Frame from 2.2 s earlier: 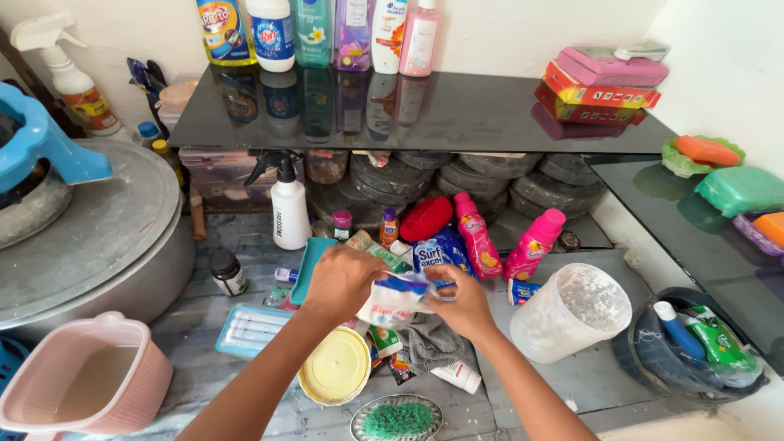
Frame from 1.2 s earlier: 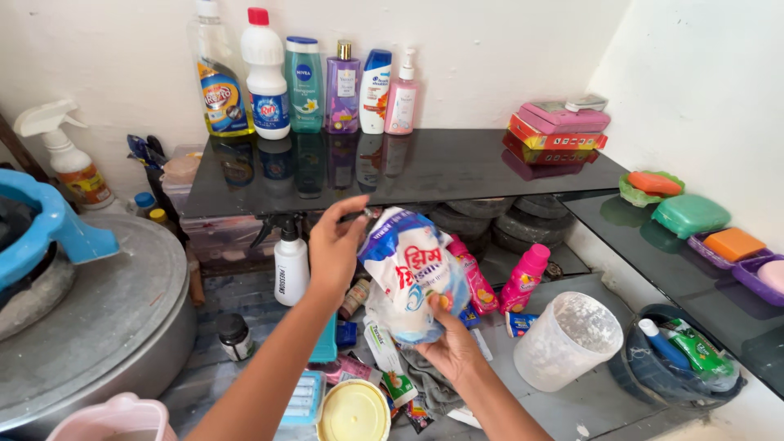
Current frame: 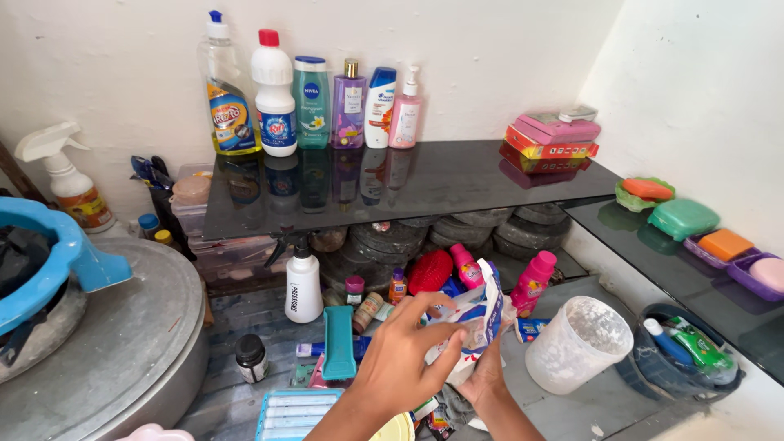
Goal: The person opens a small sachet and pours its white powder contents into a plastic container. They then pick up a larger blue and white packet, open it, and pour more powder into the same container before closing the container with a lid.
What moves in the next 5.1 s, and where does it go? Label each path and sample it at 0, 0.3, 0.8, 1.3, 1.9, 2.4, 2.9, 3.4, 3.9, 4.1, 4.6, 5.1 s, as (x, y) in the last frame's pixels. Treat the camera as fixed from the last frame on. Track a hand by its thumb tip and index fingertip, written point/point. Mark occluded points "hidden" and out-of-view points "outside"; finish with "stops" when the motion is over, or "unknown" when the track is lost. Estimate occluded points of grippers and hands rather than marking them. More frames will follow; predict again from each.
blue and white detergent packet in clear bag: (472, 321) (487, 336) (541, 329) (657, 345) (646, 332) (633, 320) (622, 304) (622, 304) (620, 307) (614, 313) (619, 317) (615, 310)
translucent white plastic container: (578, 345) (578, 345) (578, 345) (571, 360) (549, 340) (548, 343) (552, 343) (551, 341) (552, 364) (549, 365) (556, 363) (556, 363)
left hand: (461, 339)/(460, 334) (475, 363)/(488, 342) (500, 280)/(503, 269) (568, 347)/(561, 332) (534, 344)/(531, 316) (550, 349)/(523, 299) (557, 345)/(528, 292) (555, 349)/(529, 298) (561, 362)/(536, 325) (553, 361)/(532, 325) (556, 346)/(529, 302) (554, 299)/(542, 295)
right hand: (503, 317)/(455, 308) (504, 335)/(465, 330) (558, 348)/(544, 336) (680, 367)/(681, 351) (663, 343)/(698, 333) (649, 325)/(691, 303) (646, 310)/(684, 289) (643, 306)/(680, 280) (643, 314)/(674, 277) (640, 318)/(675, 280) (638, 320)/(674, 283) (644, 316)/(671, 280)

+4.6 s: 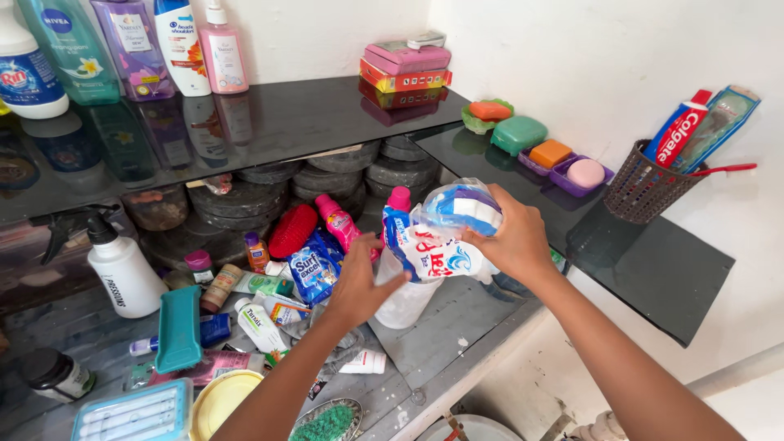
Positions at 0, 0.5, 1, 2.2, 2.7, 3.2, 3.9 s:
blue and white detergent packet in clear bag: (442, 235) (446, 229) (450, 221) (460, 214) (452, 229) (450, 224) (444, 222)
translucent white plastic container: (405, 294) (405, 294) (405, 294) (411, 270) (410, 278) stops
left hand: (403, 276)/(376, 240) (400, 232)/(389, 231) (411, 231)/(395, 217) (419, 291)/(393, 226) (421, 292)/(395, 234) stops
right hand: (456, 234)/(481, 193) (463, 229)/(482, 191) (468, 220)/(490, 180) (476, 219)/(483, 176) (467, 222)/(478, 179) (466, 225)/(471, 180) (460, 223)/(467, 180)

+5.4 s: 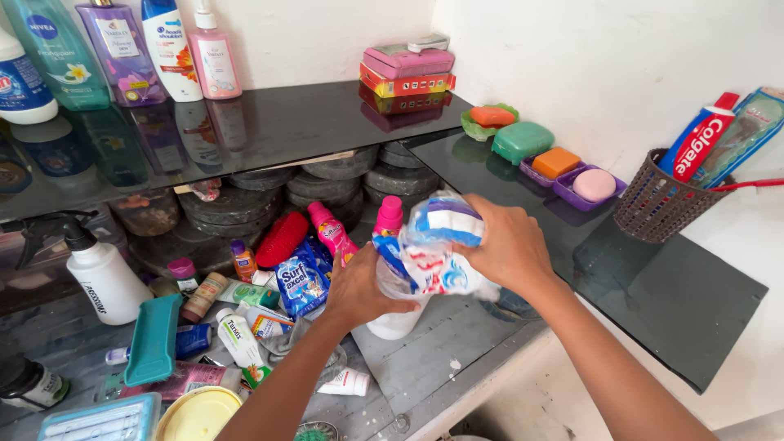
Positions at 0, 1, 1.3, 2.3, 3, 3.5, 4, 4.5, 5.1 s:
blue and white detergent packet in clear bag: (436, 249) (435, 241) (431, 246) (436, 232) (444, 226) (442, 225) (464, 224) (506, 238) (395, 217)
left hand: (414, 314)/(373, 243) (411, 314)/(379, 242) (412, 311)/(378, 259) (377, 235)/(372, 231) (386, 232)/(378, 232) (381, 227)/(374, 227) (378, 250)/(376, 226) (366, 253)/(375, 232) (338, 220)/(341, 210)
right hand: (449, 249)/(462, 202) (453, 247)/(460, 200) (454, 250)/(443, 204) (451, 236)/(470, 186) (451, 223)/(477, 178) (449, 222)/(477, 171) (479, 216)/(513, 176) (535, 227)/(557, 222) (430, 235)/(407, 228)

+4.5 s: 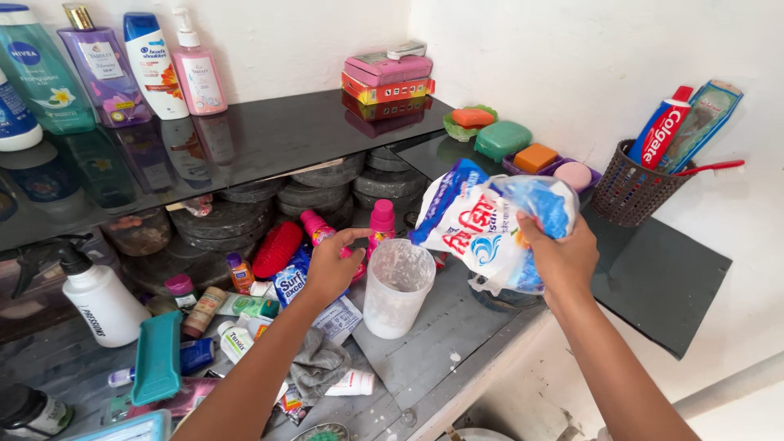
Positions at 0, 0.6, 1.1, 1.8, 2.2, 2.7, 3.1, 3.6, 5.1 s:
blue and white detergent packet in clear bag: (494, 228) (388, 215) (251, 246) (248, 312) (234, 316) (239, 322) (226, 333) (233, 331) (235, 334)
left hand: (362, 251)/(370, 232) (335, 222)/(336, 212) (222, 250)/(212, 246) (214, 314)/(207, 289) (188, 308)/(177, 301) (208, 342)/(206, 337) (207, 363)/(217, 350) (186, 354)/(203, 338) (207, 315)/(185, 313)
right hand: (519, 215)/(540, 210) (422, 230)/(400, 225) (297, 275)/(280, 288) (279, 294)/(297, 248) (262, 274)/(268, 263) (252, 287)/(240, 276) (241, 331)/(218, 299) (235, 303)/(237, 307) (251, 330)/(256, 325)

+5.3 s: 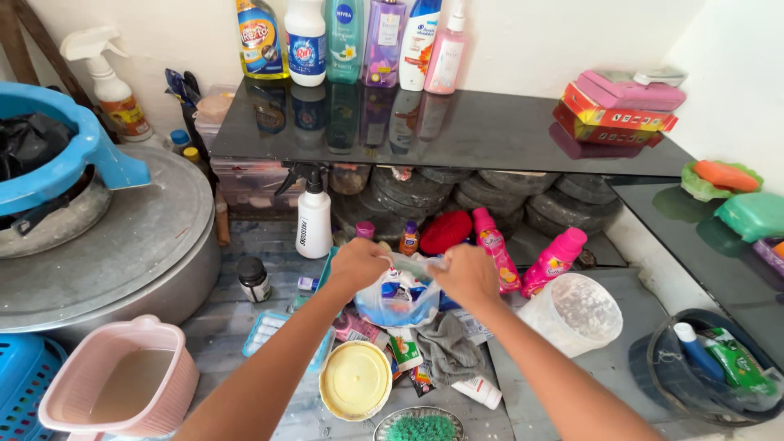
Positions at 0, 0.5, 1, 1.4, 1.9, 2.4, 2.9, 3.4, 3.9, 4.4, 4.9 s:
blue and white detergent packet in clear bag: (398, 292) (408, 283) (407, 305) (416, 305) (411, 310) (401, 308) (403, 296) (395, 295) (390, 292) (377, 301) (377, 301)
left hand: (383, 266)/(384, 263) (415, 246)/(423, 237) (411, 260)/(413, 244) (409, 280)/(407, 276) (413, 284)/(412, 266) (415, 268)/(403, 285) (369, 260)/(368, 263) (379, 277)/(378, 281) (377, 277)/(377, 265) (455, 298)/(465, 285) (382, 386)/(413, 359)
right hand: (426, 270)/(448, 277) (430, 259)/(417, 225) (418, 255)/(408, 270) (424, 259)/(422, 262) (423, 284)/(424, 276) (417, 290)/(412, 284) (421, 288)/(419, 285) (441, 280)/(440, 281) (449, 285)/(445, 255) (550, 337)/(642, 317) (527, 359)/(583, 336)

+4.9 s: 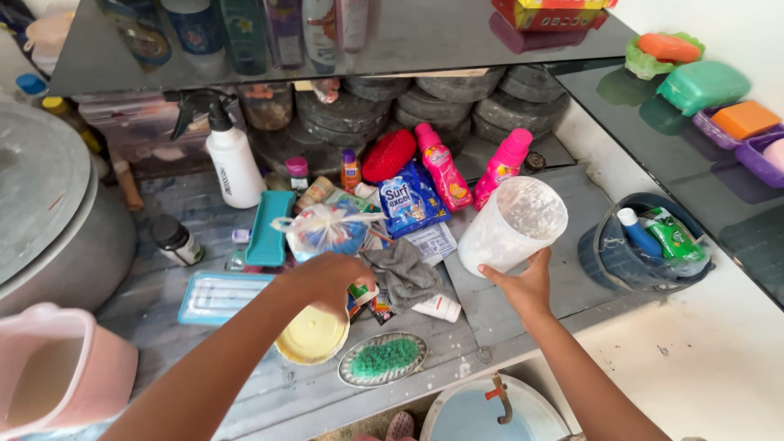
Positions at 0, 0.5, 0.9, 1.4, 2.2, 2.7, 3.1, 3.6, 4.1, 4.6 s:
translucent white plastic container: (512, 227) (515, 233) (510, 237) (513, 244) (505, 259) (496, 221) (453, 180) (423, 153) (400, 139) (390, 113)
pale yellow round lid: (311, 331) (340, 321) (425, 207) (525, 206) (544, 217) (509, 138) (459, 79) (431, 48) (422, 25) outside
left hand: (342, 324)/(370, 291) (317, 367)/(363, 287) (439, 223)/(399, 170) (516, 248)/(488, 171) (541, 260)/(542, 189) (527, 178)/(483, 125) (483, 133)/(449, 51) (473, 94)/(407, 31) (456, 71)/(404, 8) (417, 42)/outside
right hand: (482, 270)/(531, 238) (494, 278)/(526, 267) (488, 265)/(549, 232) (489, 254)/(541, 206) (490, 261)/(527, 212) (469, 228)/(493, 151) (429, 193)/(460, 91) (381, 159)/(446, 63) (369, 132)/(441, 57) (386, 170)/(431, 49)

